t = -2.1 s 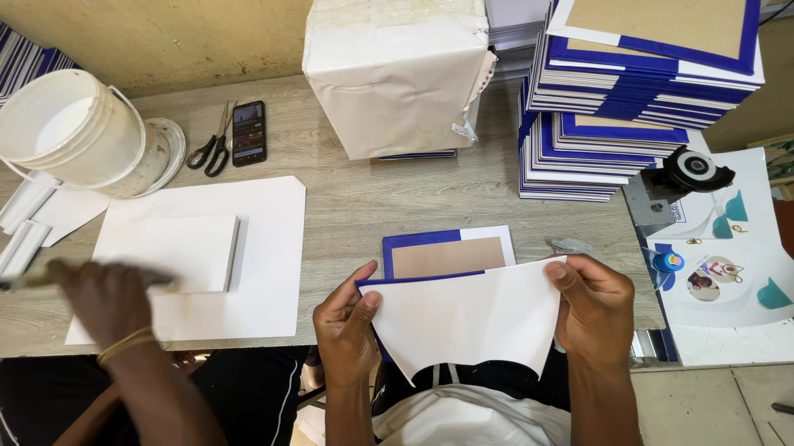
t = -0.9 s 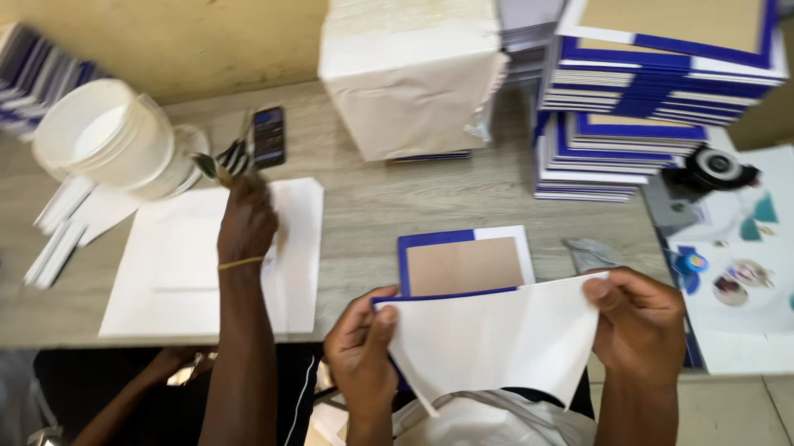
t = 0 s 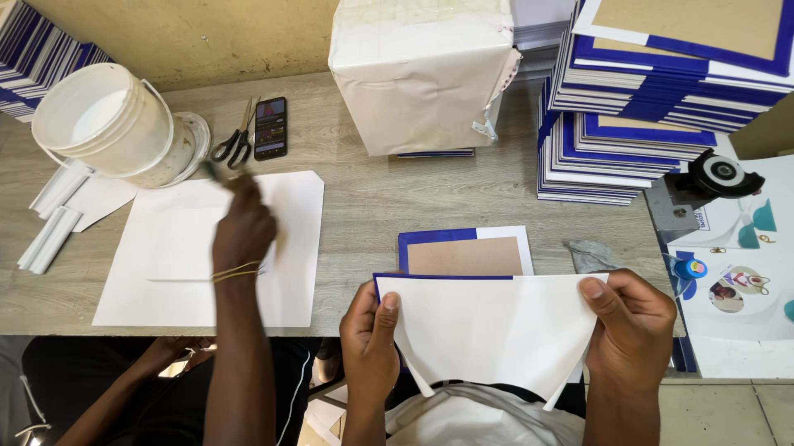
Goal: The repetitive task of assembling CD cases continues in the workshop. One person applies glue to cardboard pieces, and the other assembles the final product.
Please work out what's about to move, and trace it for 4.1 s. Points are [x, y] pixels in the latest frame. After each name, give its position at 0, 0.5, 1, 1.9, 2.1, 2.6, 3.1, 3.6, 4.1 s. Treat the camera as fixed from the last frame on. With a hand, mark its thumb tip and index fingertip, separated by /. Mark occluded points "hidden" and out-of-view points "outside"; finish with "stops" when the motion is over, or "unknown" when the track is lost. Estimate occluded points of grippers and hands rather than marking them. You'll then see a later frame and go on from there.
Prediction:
blue-edged cover board with white lining: [488, 330] [455, 314] [482, 259] [469, 268] [468, 273] [472, 277] [472, 274] stops
grey cloth rag: [592, 255] [592, 255] [592, 255] [609, 269] [567, 254] [437, 299] [466, 244] [462, 261] [425, 301]
left hand: [388, 295]/[397, 289] [360, 290]/[368, 302] [397, 295]/[416, 286] [397, 282]/[395, 261] [398, 253]/[421, 237] [372, 248]/[410, 232] [383, 240]/[421, 233] [380, 241]/[419, 233] [396, 242]/[419, 233]
right hand: [584, 281]/[588, 299] [542, 306]/[551, 332] [568, 296]/[551, 309] [605, 270]/[630, 262] [579, 230]/[585, 242] [455, 317]/[461, 321] [471, 262]/[478, 266] [464, 285]/[471, 291] [445, 351]/[450, 358]

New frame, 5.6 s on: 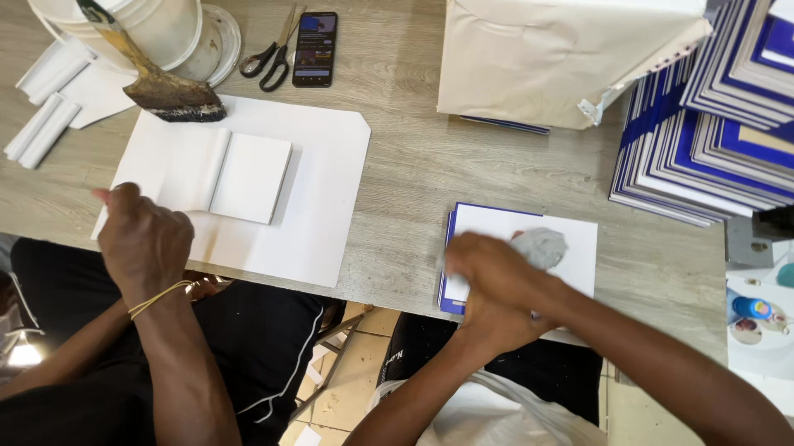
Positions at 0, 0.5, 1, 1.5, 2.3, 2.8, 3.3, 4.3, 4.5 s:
grey cloth rag: [536, 249] [531, 222] [582, 289] [580, 290] [500, 278] [512, 263] [537, 251] [580, 254] [560, 326]
left hand: [557, 300]/[530, 279] [574, 333]/[542, 258] [572, 335]/[537, 248] [579, 336]/[534, 244] [395, 245]/[447, 220] [385, 250]/[435, 219] [544, 340]/[542, 303] [531, 313]/[532, 285] [434, 261]/[461, 245]
right hand: [443, 266]/[450, 276] [523, 219]/[535, 218] [576, 286]/[598, 277] [587, 301]/[606, 270] [477, 313]/[467, 278] [505, 300]/[488, 266] [546, 281]/[523, 258] [575, 288]/[572, 257] [578, 349]/[565, 327]

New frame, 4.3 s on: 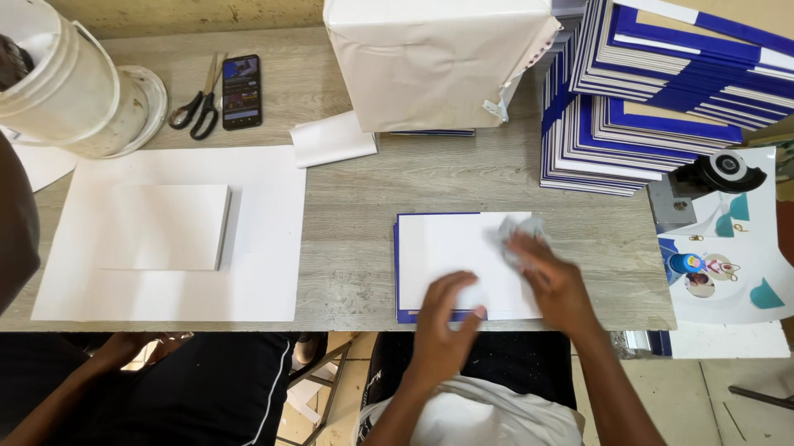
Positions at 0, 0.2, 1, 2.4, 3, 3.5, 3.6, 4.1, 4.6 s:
blue-edged cover board with white lining: [469, 264] [469, 264] [467, 264] [459, 183] stops
white glued paper sheet: [333, 140] [333, 140] [333, 140] [333, 140] [335, 131] [316, 146] [299, 162] [463, 347] [479, 359]
grey cloth rag: [522, 239] [518, 311] [633, 253] stops
left hand: [474, 305]/[473, 278] [378, 272]/[405, 252] [410, 228]/[392, 205] [360, 169]/[356, 162] [346, 120]/[340, 106] [301, 124]/[303, 121] [278, 144]/[281, 140] [443, 301]/[438, 301] [441, 321]/[435, 322]
right hand: [520, 272]/[509, 243] [533, 331]/[515, 312] [703, 278]/[701, 254] [546, 222]/[546, 211] [559, 224]/[549, 221] [554, 230]/[543, 228] [555, 232]/[546, 228] [482, 312]/[487, 303] [503, 326]/[506, 329]

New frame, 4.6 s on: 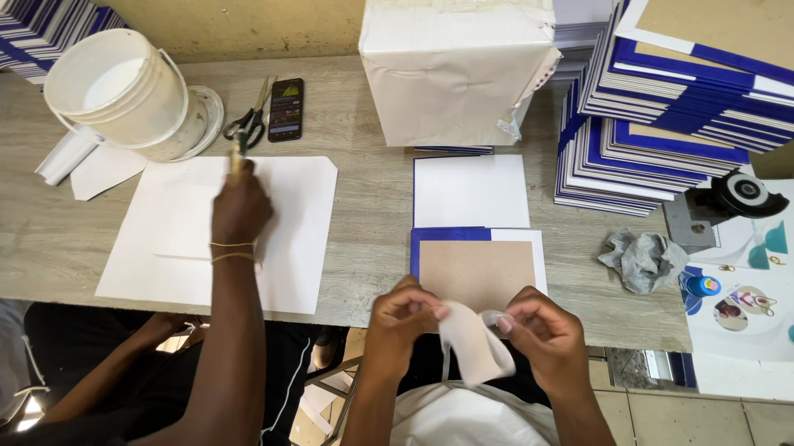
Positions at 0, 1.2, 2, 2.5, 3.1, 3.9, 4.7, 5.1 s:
blue and white printed cover board: [478, 273] [480, 280] [494, 307] [497, 320] [492, 333] [497, 327] [482, 274] [483, 271]
white glued paper sheet: [475, 342] [482, 284] [500, 310] [502, 324] [500, 333] [500, 328] [485, 276] [484, 272]
left hand: [444, 309]/[438, 310] [423, 253]/[410, 234] [412, 273]/[415, 255] [410, 282]/[418, 265] [398, 293]/[397, 265] [406, 291]/[411, 316] [402, 276]/[411, 266] [395, 282]/[409, 263]
right hand: [502, 318]/[505, 321] [540, 264]/[551, 247] [588, 267]/[583, 278] [595, 277]/[591, 288] [605, 291]/[601, 315] [601, 281]/[587, 306] [553, 298]/[552, 319] [539, 312]/[533, 317]

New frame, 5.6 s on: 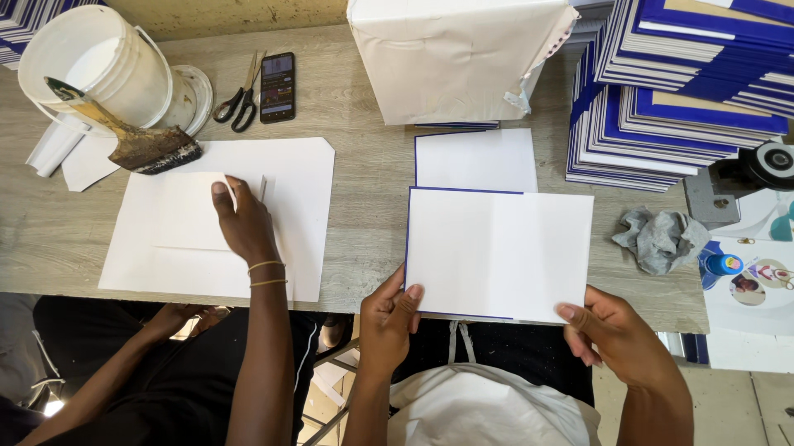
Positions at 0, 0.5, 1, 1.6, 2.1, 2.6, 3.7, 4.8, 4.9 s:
grey cloth rag: [659, 239] [659, 239] [478, 257] [409, 288] [416, 265] [555, 274] [466, 276] [675, 230] [663, 230]
left hand: [417, 287]/[415, 253] [427, 270]/[421, 248] [551, 325]/[525, 283] [530, 301]/[524, 260] [538, 315]/[528, 265] [517, 317]/[495, 250] [381, 229]/[428, 210] [388, 217]/[406, 201] [420, 210]/[419, 192]
right hand: [560, 308]/[559, 324] [638, 268]/[647, 251] [490, 269]/[503, 262] [417, 291]/[430, 288] [426, 272]/[444, 269] [545, 270]/[557, 280] [469, 278]/[490, 287] [791, 292]/[743, 268] [755, 260]/[714, 263]

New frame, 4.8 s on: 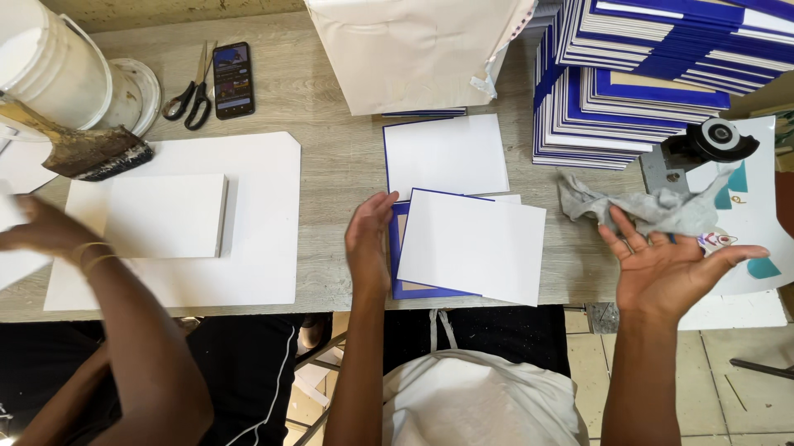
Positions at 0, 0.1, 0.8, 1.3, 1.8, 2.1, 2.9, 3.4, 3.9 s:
blue and white printed cover board: [471, 245] [470, 246] [495, 195] [453, 153] [448, 154] stops
white glued paper sheet: [473, 247] [472, 247] [496, 198] hidden hidden hidden hidden hidden hidden
grey cloth rag: [643, 206] [632, 207] [598, 216] stops
left hand: [366, 211]/[383, 194] [398, 202]/[396, 184] [393, 168]/[394, 153] [398, 190]/[396, 177] [386, 167]/[388, 167] [388, 104]/[405, 125] [424, 152]/[422, 162] [366, 237]/[376, 215] [394, 261]/[381, 231]
right hand: [749, 256]/[702, 237] [716, 229]/[676, 235] [582, 203]/[586, 177] [486, 181]/[497, 147] [483, 166]/[500, 141] [531, 84]/[523, 130] [482, 125]/[495, 141] [537, 249]/[541, 219] [525, 274]/[538, 239]

